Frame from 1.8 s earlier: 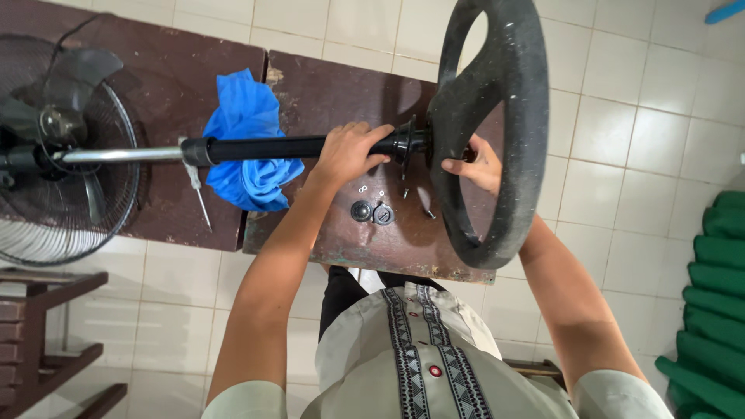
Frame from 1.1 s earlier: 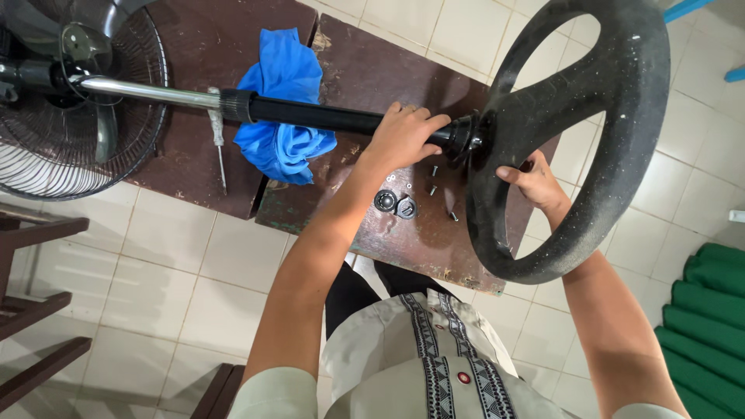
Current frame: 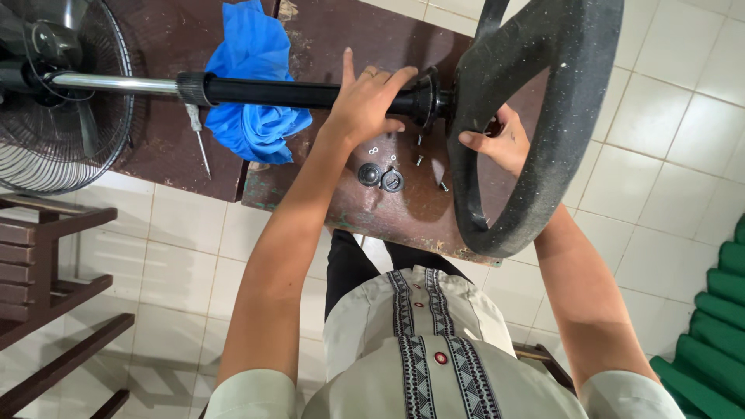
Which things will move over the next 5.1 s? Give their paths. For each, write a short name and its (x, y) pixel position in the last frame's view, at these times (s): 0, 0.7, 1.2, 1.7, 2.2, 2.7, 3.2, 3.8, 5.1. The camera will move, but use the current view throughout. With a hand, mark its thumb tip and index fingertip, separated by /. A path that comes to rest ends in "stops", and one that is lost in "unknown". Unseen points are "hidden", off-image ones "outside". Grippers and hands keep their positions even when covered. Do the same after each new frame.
round black fan base: (530, 105) (533, 86) (528, 85) (531, 85) (542, 82) (536, 88) (519, 99) (502, 106) (545, 111)
black plastic pole collar: (426, 99) (355, 111) stops
small metal bolt: (419, 140) (420, 146) (426, 132) (435, 114) (447, 89) (451, 87) hidden hidden (459, 96)
left hand: (400, 128)/(415, 64) (425, 162)/(426, 158) (442, 106)/(443, 93) (366, 92)/(366, 84) (440, 88)/(441, 83) (444, 85)/(446, 84) (440, 88)/(441, 82) (440, 90)/(442, 81) (454, 97)/(459, 86)
right hand: (463, 138)/(468, 109) (462, 144)/(466, 115) (461, 140)/(465, 111) (466, 141)/(470, 117) (477, 143)/(476, 129) (470, 148)/(469, 132) (460, 157)/(459, 131) (459, 156)/(459, 130) (478, 161)/(482, 125)

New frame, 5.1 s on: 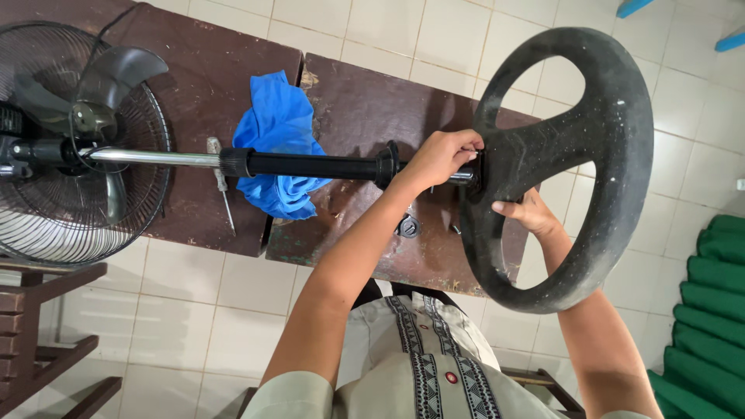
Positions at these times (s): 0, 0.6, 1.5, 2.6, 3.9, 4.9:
round black fan base: (553, 161) (549, 162) (534, 165) (494, 172) (507, 185) (477, 174)
small silver nut: (408, 204) (408, 204) (408, 204) (408, 204) hidden (498, 174)
left hand: (475, 153)/(479, 143) (477, 155)/(471, 146) (470, 155)/(466, 147) (443, 190)/(468, 149) (450, 195)/(469, 155) (437, 195)/(452, 166)
right hand: (496, 206)/(494, 171) (497, 193)/(495, 168) (521, 166)/(486, 173) (485, 185)/(486, 160) (390, 245)/(393, 235) (494, 171)/(491, 162)

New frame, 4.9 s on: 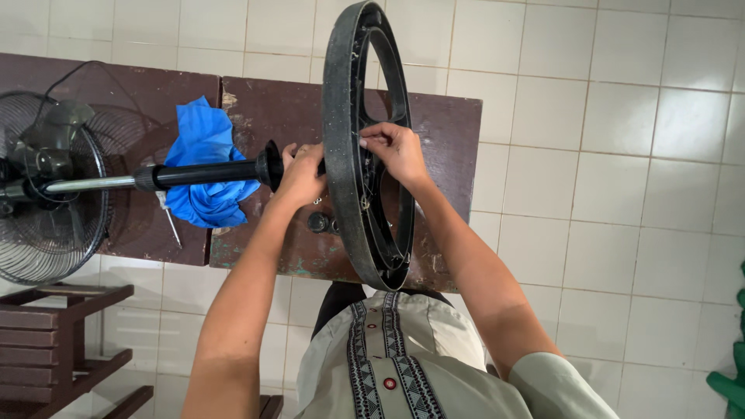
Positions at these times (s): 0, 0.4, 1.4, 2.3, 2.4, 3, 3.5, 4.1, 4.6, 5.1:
round black fan base: (365, 149) (372, 145) (395, 132) (394, 136) (391, 138) (388, 139) (390, 144) (384, 146) (377, 147) (375, 150)
left hand: (329, 174)/(336, 145) (325, 174)/(340, 137) (347, 161)/(351, 131) (349, 134)/(351, 135) (348, 136)/(350, 135) (345, 136)/(346, 136) (347, 139)/(347, 139) (347, 141)/(345, 142) stops
right hand: (365, 141)/(364, 133) (376, 139)/(375, 134) (369, 138)/(363, 131) (362, 137)/(362, 124) (361, 135)/(362, 120) (372, 132)/(373, 116) (374, 135)/(372, 115) (381, 136)/(385, 133) (376, 141)/(384, 146) (378, 146)/(387, 142)

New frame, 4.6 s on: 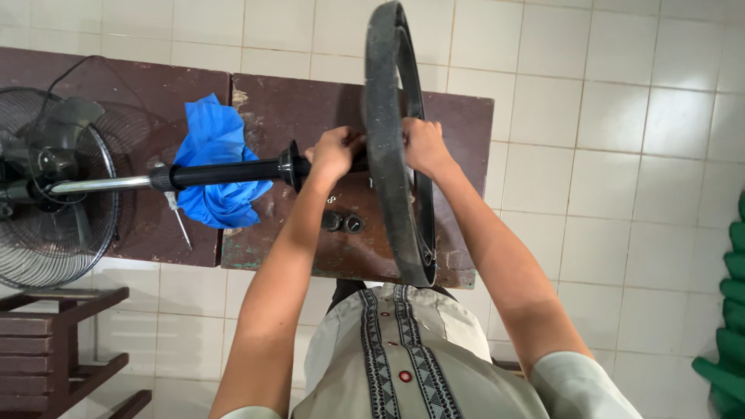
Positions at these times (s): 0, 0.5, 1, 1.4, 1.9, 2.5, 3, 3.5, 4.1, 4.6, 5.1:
round black fan base: (396, 144) (395, 147) (393, 148) (390, 148) (388, 147) (389, 148) (389, 146) (388, 146) (393, 145) (430, 133) (468, 141)
clear-handled screwdriver: (172, 203) (172, 203) (172, 203) (172, 203) (172, 203) (172, 203) (172, 203) (172, 203) (172, 203) (172, 203) (184, 215)
left hand: (365, 139)/(361, 139) (364, 144)/(360, 144) (362, 146)/(359, 146) (352, 147)/(360, 139) (358, 144)/(360, 137) (359, 144)/(360, 139) (363, 142)/(363, 136) (358, 141)/(360, 136) (361, 142)/(359, 138) (339, 146)/(330, 128) (198, 224)/(181, 217)
right hand: (395, 138)/(402, 143) (399, 142)/(407, 139) (395, 142)/(398, 141) (392, 139)/(397, 140) (389, 142)/(390, 136) (389, 143)/(394, 140) (390, 139)/(393, 140) (388, 139)/(388, 137) (397, 138)/(394, 131) (416, 141)/(414, 130) (445, 147)/(443, 144)

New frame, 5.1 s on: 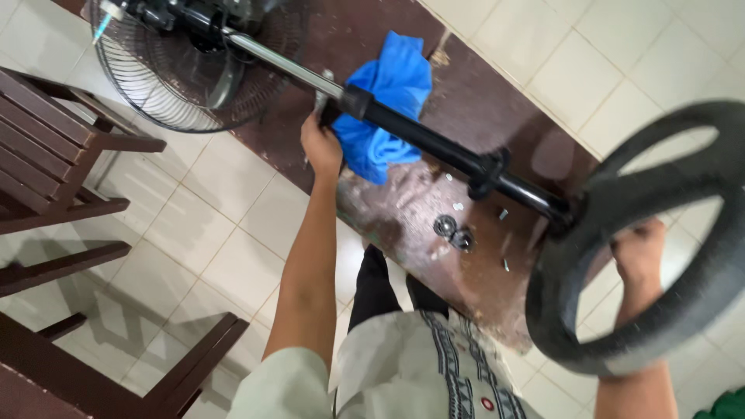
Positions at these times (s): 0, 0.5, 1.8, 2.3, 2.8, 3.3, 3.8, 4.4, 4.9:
round black fan base: (640, 227) (664, 225) (651, 215) (652, 219) (654, 217) (659, 217) (660, 216) (662, 219) (663, 222)
clear-handled screwdriver: (320, 107) (322, 121) (543, 146) (523, 136) (536, 143) (541, 142) (539, 139) (532, 149) (541, 150)
left hand: (324, 124)/(315, 107) (323, 146)/(312, 103) (541, 143)/(497, 102) (519, 133)/(472, 103) (534, 134)/(488, 99) (540, 135)/(494, 99) (528, 120)/(497, 95) (515, 130)/(500, 126) (507, 151)/(517, 123)
right hand: (610, 216)/(609, 212) (620, 221)/(613, 215) (622, 191)/(625, 181) (624, 192)/(629, 183) (621, 195)/(627, 188) (617, 198)/(620, 193) (618, 199)/(622, 192) (620, 200)/(623, 194) (628, 204)/(630, 194)

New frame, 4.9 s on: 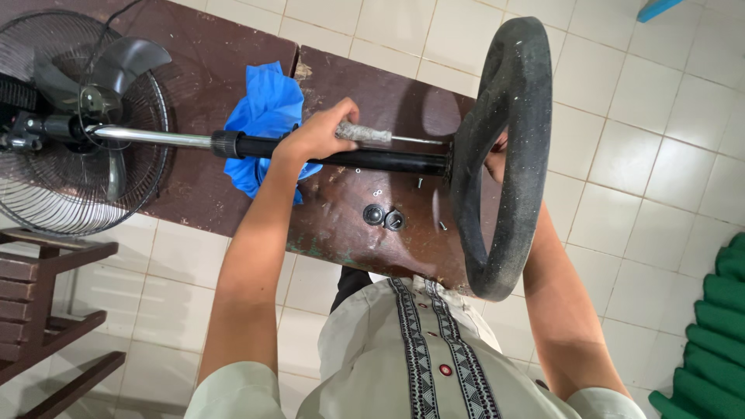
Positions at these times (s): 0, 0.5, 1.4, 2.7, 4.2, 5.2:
round black fan base: (502, 156) (502, 154) (495, 158) (468, 159) (457, 157) (454, 161)
clear-handled screwdriver: (382, 136) (381, 135) (382, 136) (375, 138) (371, 141) (368, 144)
left hand: (354, 149)/(352, 121) (357, 144)/(362, 122) (361, 143)/(365, 121) (358, 146)/(363, 130) (357, 152)/(358, 130) (355, 151)/(354, 137)
right hand: (471, 152)/(466, 144) (471, 148)/(465, 143) (472, 143)/(469, 136) (465, 148)/(468, 146) (454, 156)/(455, 156) (470, 151)/(466, 147)

